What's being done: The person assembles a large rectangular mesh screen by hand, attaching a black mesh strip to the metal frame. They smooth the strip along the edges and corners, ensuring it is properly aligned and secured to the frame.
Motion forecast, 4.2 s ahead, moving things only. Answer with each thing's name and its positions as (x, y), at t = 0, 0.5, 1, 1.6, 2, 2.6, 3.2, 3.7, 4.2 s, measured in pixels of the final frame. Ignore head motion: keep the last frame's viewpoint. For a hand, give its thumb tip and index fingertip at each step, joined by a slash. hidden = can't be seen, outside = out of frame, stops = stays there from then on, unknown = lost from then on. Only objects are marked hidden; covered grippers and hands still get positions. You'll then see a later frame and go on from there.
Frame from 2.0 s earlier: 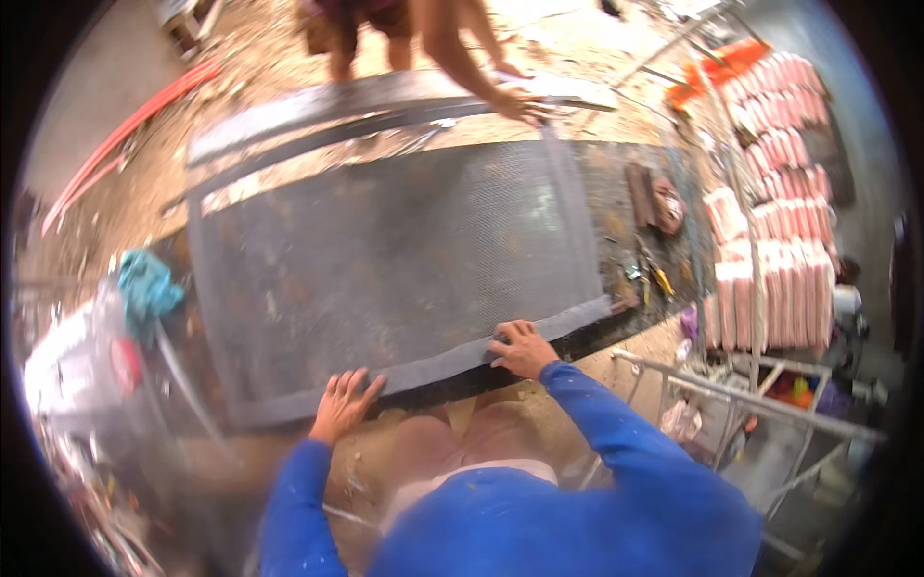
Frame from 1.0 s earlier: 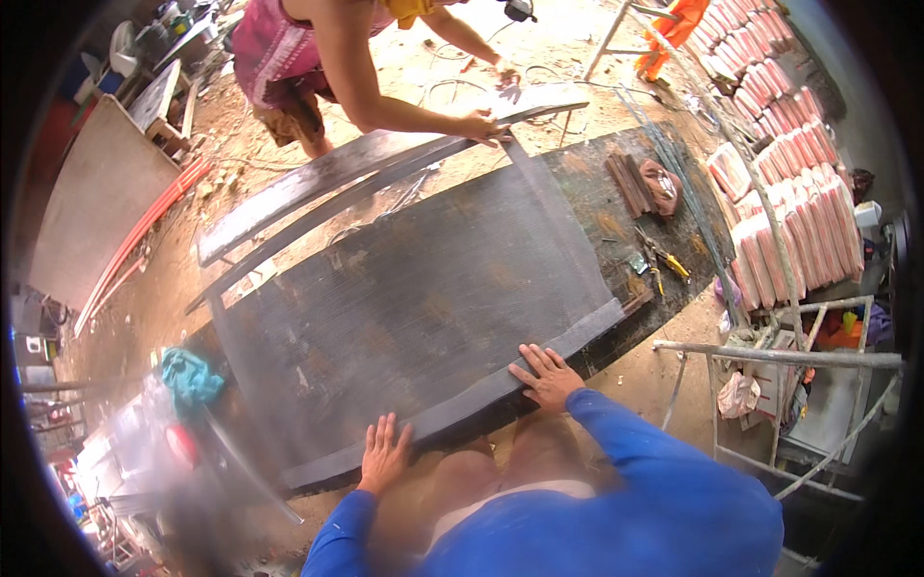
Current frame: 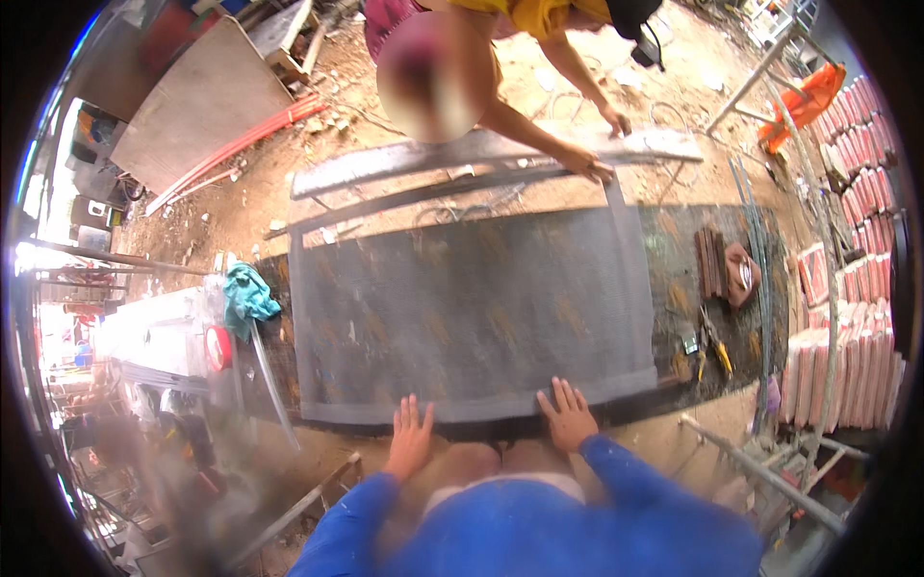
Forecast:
large gray mesh sheet: (469, 288) (497, 300) (525, 292) (526, 298) (527, 300) (523, 303) (523, 306) (519, 310) (496, 309)
left hand: (427, 437)/(430, 406) (462, 424)/(470, 400) (522, 414)/(521, 380) (626, 392)/(635, 361) (625, 397)/(632, 367) (626, 395)/(631, 367) (629, 397)/(632, 369) (627, 397)/(633, 368) (591, 408)/(594, 371)
right hand: (556, 422)/(541, 392) (617, 476)/(647, 452) (674, 455)/(687, 443) (650, 375)/(656, 359) (642, 379)/(652, 365) (644, 380)/(652, 368) (646, 380)/(653, 370) (643, 392)/(652, 366) (640, 394)/(640, 369)

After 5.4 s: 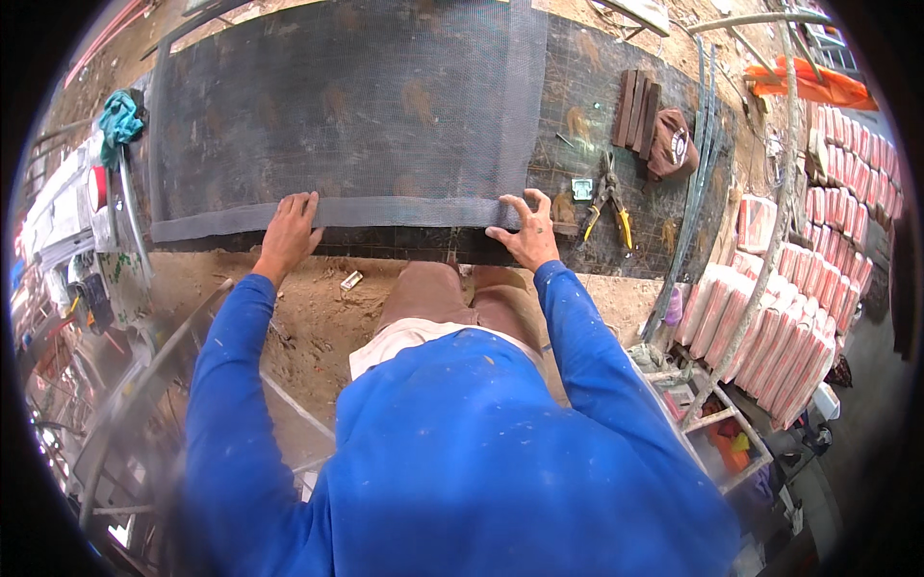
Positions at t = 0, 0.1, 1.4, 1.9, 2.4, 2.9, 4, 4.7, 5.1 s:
large gray mesh sheet: (339, 98) (344, 97) (350, 104) (341, 81) stops
left hand: (321, 229)/(319, 193) (348, 233)/(346, 192) (469, 229)/(492, 209) (471, 231)/(493, 211) (473, 233)/(497, 215) stops
right hand: (498, 230)/(509, 195) (502, 221)/(520, 188) (509, 215)/(535, 199) (508, 214)/(540, 190) (478, 133)/(492, 101) stops

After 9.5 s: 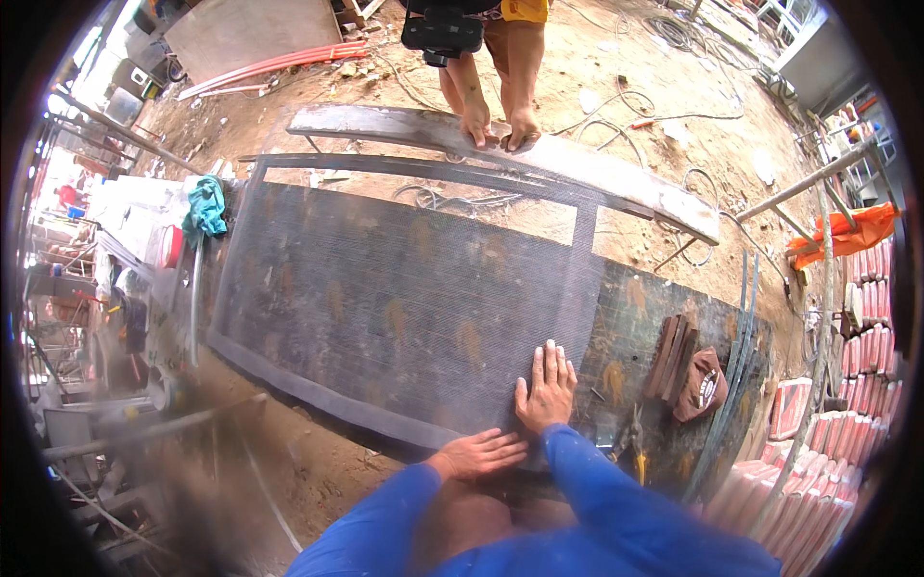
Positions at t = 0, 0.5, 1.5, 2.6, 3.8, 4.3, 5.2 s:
large gray mesh sheet: (404, 288) (384, 291) (395, 283) (402, 286) (403, 286) (401, 280) (436, 272)
left hand: (496, 466)/(524, 453) (501, 464)/(524, 450) (498, 465)/(525, 451) (498, 464)/(524, 452) (493, 465)/(521, 453) (498, 452)/(516, 435) (509, 156)/(507, 157)

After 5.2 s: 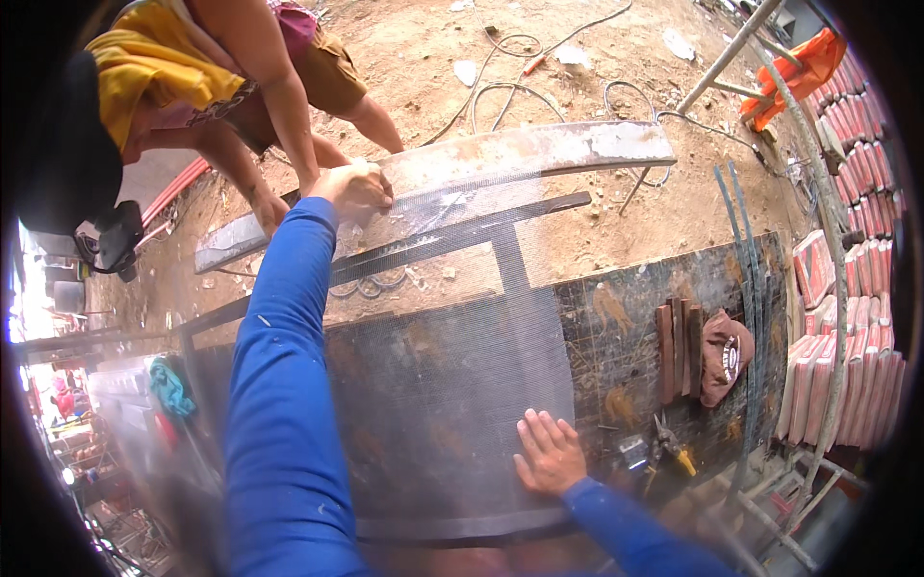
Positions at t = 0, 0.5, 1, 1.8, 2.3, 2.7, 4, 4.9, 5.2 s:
large gray mesh sheet: (378, 387) (386, 375) (390, 375) (398, 370) (400, 368) (403, 368) (386, 386) (336, 403) (329, 400)
left hand: (394, 204)/(395, 202) (407, 196)/(393, 202) (444, 182)/(433, 191) (492, 168)/(482, 180) (514, 164)/(498, 174) (516, 164)/(505, 173) (520, 156)/(501, 140) (315, 375)/(280, 361) (317, 378)/(282, 363)

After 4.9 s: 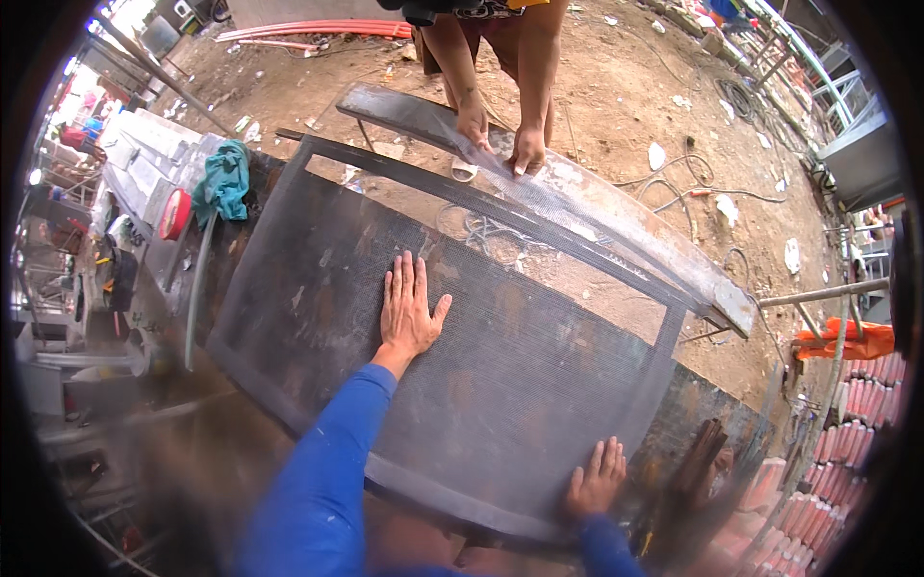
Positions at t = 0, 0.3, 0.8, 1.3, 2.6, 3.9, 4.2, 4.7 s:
large gray mesh sheet: (445, 335) (443, 328) (430, 315) (437, 314) (438, 315) (423, 318) stops
right hand: (580, 471)/(600, 442) (608, 348)/(621, 332) (528, 184)/(541, 195) (539, 179)/(545, 189) (555, 187)/(567, 197) (474, 156)/(489, 165) (481, 158)/(491, 167) (497, 164)/(509, 176)

